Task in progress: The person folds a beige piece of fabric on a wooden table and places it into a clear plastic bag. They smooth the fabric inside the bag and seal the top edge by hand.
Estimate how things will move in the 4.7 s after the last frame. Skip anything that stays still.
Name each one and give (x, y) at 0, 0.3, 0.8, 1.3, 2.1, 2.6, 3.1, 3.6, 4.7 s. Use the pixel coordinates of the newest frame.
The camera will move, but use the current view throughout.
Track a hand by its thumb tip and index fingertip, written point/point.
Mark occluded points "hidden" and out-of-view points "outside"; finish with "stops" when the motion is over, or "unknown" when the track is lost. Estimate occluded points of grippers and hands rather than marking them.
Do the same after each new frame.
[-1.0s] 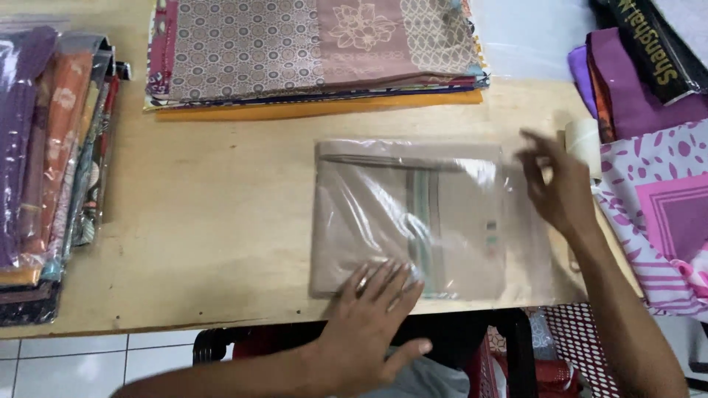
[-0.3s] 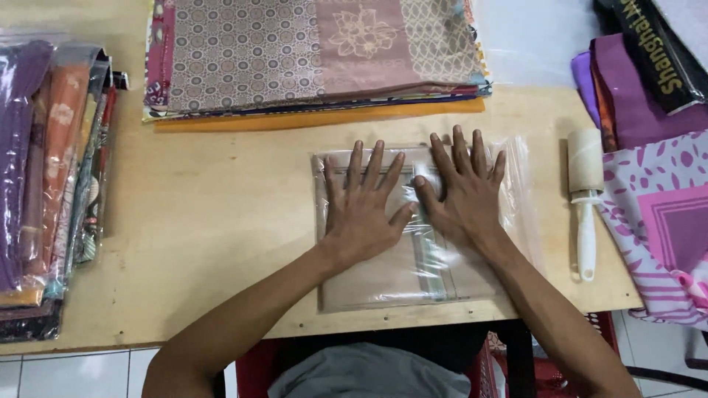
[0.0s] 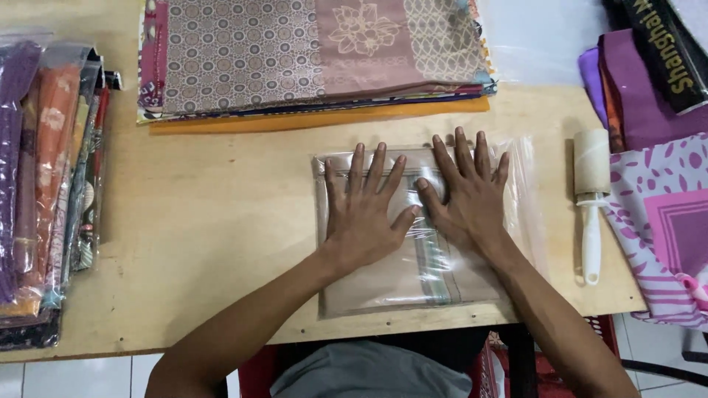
beige fabric in clear plastic bag: (420, 229) (420, 229) (420, 229) (420, 229) (423, 230) (505, 149) (393, 242) (391, 267) outside
left hand: (417, 211)/(404, 160) (417, 211)/(403, 162) (411, 259)/(399, 198) (404, 207)/(405, 162) (429, 184)/(441, 150) (468, 146)/(503, 52) (342, 230)/(340, 203) (329, 278)/(332, 227) outside
right hand: (419, 181)/(433, 137) (418, 181)/(433, 138) (421, 217)/(435, 168) (441, 276)/(461, 239) (492, 313)/(490, 299) (574, 242)/(514, 195) (449, 237)/(450, 236) (451, 263)/(435, 258) outside

